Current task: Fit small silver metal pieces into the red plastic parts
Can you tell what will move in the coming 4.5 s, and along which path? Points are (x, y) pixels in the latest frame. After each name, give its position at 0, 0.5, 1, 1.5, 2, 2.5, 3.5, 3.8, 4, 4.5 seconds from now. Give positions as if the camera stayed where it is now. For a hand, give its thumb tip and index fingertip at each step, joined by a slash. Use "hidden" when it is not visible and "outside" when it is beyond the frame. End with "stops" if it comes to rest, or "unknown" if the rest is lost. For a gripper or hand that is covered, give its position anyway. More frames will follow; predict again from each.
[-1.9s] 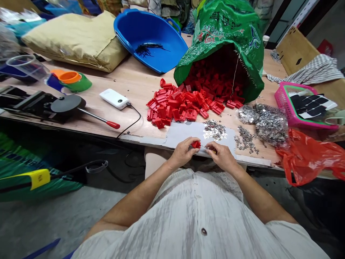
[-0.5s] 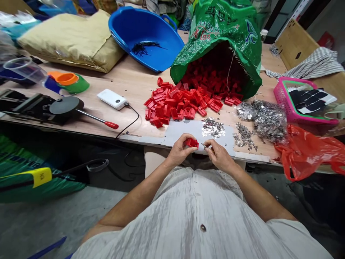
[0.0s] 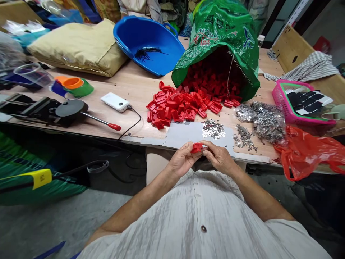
red plastic part: (197, 148) (197, 149) (197, 152) (198, 162) hidden hidden hidden hidden hidden hidden
red plastic part: hidden hidden hidden hidden hidden (187, 126) (196, 151) (194, 151) (194, 150) (194, 147)
left hand: (194, 142)/(195, 146) (195, 145)/(196, 146) (195, 147)/(196, 149) (198, 157)/(197, 159) (196, 158)/(192, 157) (189, 149)/(195, 149) (198, 153)/(196, 146) (198, 154)/(195, 146) (198, 153)/(194, 145) (198, 151)/(194, 143)
right hand: (204, 152)/(199, 143) (204, 152)/(198, 146) (202, 153)/(198, 148) (209, 134)/(207, 131) (188, 121)/(186, 114) (189, 131)/(188, 130) (240, 146)/(240, 145) (238, 147)/(240, 148) (241, 146)/(242, 148) (242, 144)/(241, 142)

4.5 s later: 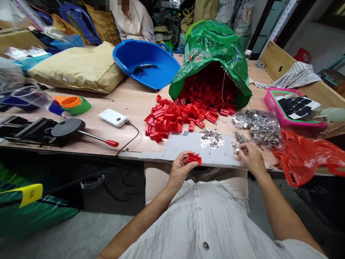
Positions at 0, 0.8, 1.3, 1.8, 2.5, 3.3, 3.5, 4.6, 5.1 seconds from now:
red plastic part: (194, 158) (200, 161) (200, 164) (201, 167) (203, 177) (198, 163) (198, 161) (200, 162) (196, 158)
small yellow-handled screwdriver: hidden (219, 159) (212, 162) (217, 162) (218, 171) (219, 146) (220, 144) (216, 160) (212, 152)
left hand: (198, 162)/(193, 154) (206, 167)/(202, 155) (205, 169)/(202, 158) (207, 172)/(205, 161) (207, 186)/(208, 174) (201, 169)/(198, 156) (202, 167)/(199, 154) (206, 169)/(201, 157) (201, 164)/(198, 154)
right hand: (241, 151)/(240, 149) (215, 161)/(213, 160) (208, 163)/(203, 164) (206, 164)/(210, 162) (209, 181)/(211, 171) (219, 146)/(218, 146) (216, 149)/(217, 145) (206, 161)/(208, 159) (209, 156)/(204, 151)

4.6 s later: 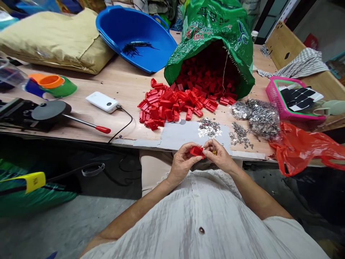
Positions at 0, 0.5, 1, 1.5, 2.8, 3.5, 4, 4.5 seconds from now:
red plastic part: (197, 151) (193, 148) (191, 146) (190, 146) (195, 156) hidden hidden hidden
red plastic part: hidden hidden hidden hidden hidden hidden (149, 125) (166, 133)
small yellow-handled screwdriver: (213, 150) (209, 142) (202, 150) (199, 150) hidden hidden hidden hidden
left hand: (202, 158)/(198, 146) (198, 153)/(195, 144) (195, 151)/(198, 141) (195, 151)/(197, 144) (193, 150)/(192, 156) (197, 164)/(197, 164) (154, 128)/(149, 119) (164, 130)/(164, 124)
right hand: (203, 151)/(205, 149) (206, 146)/(202, 141) (201, 151)/(197, 151) (200, 151)/(197, 151) (205, 152)/(197, 148) (231, 134)/(230, 134) (233, 133)/(234, 132) (221, 138)/(221, 138)

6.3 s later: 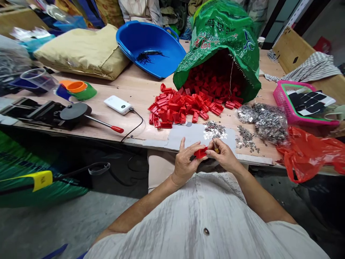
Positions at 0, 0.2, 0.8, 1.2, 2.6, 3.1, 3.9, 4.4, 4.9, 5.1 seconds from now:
red plastic part: (201, 153) (202, 156) (204, 160) (199, 151) (203, 148) (198, 146) (196, 145) (195, 146) (200, 152) (200, 152)
small yellow-handled screwdriver: (216, 147) (215, 149) (216, 156) (227, 137) (217, 147) (214, 147) (206, 149) (205, 149) hidden hidden
left hand: (207, 157)/(206, 149) (208, 160)/(208, 152) (207, 166)/(207, 157) (201, 155)/(200, 144) (206, 154)/(204, 141) (203, 152)/(198, 143) (200, 150)/(202, 143) (202, 151)/(200, 144) (197, 145)/(198, 148) (197, 146)/(199, 149)
right hand: (206, 151)/(210, 150) (205, 153)/(212, 152) (210, 163)/(211, 157) (226, 138)/(224, 138) (209, 150)/(213, 149) (211, 149)/(207, 148) (207, 151)/(203, 150) (206, 151)/(203, 148) (206, 155)/(199, 147) (206, 154)/(200, 147)

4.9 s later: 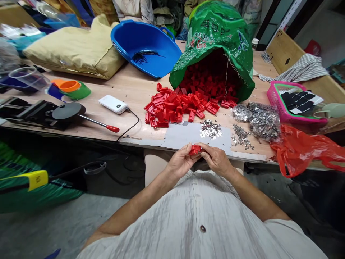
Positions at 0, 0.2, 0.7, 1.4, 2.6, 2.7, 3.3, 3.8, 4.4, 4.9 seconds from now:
red plastic part: (195, 150) (196, 150) (196, 159) hidden hidden hidden hidden hidden hidden hidden
red plastic part: (191, 117) (191, 117) (191, 117) (190, 116) (197, 147) (196, 147) (196, 150) (197, 151) (198, 153) (199, 154)
left hand: (193, 143)/(193, 146) (193, 144)/(194, 147) (196, 153)/(194, 156) (194, 159)/(192, 158) (199, 153)/(196, 143) (199, 154)/(196, 144) (194, 147)/(201, 143) (196, 148)/(200, 148) (197, 149)/(202, 146) (198, 150)/(203, 143)
right hand: (201, 153)/(195, 145) (201, 152)/(195, 146) (210, 145)/(203, 141) (193, 119)/(187, 117) (236, 135)/(237, 137) (237, 134)/(237, 136) (207, 145)/(206, 145) (205, 149)/(201, 148) (204, 150)/(200, 151) (203, 150)/(207, 150)

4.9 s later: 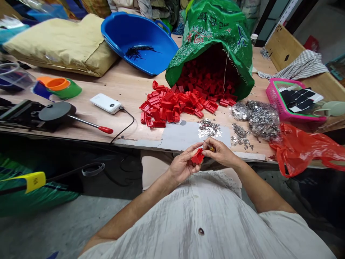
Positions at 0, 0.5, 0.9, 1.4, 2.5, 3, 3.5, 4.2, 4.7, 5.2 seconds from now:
red plastic part: (198, 157) (198, 152) (198, 156) (200, 161) (188, 146) (191, 143) (193, 143) stops
small yellow-handled screwdriver: (209, 147) (212, 147) (212, 150) (213, 154) (201, 130) (207, 138) (210, 136) (211, 140) (208, 144) (209, 144)
left hand: (197, 151)/(201, 144) (203, 158)/(202, 147) (201, 161)/(203, 153) (202, 167)/(202, 159) (190, 150)/(187, 140) (191, 146)/(190, 135) (194, 145)/(193, 134) (195, 149)/(194, 136) (198, 150)/(196, 138) (198, 150)/(195, 138)
right hand: (202, 152)/(206, 151) (204, 150)/(209, 149) (203, 155)/(209, 154) (206, 161)/(208, 155) (200, 132)/(200, 132) (200, 142)/(199, 142) (204, 138)/(204, 139) (202, 143)/(202, 142) (200, 145)/(203, 146) (201, 144)/(204, 146)

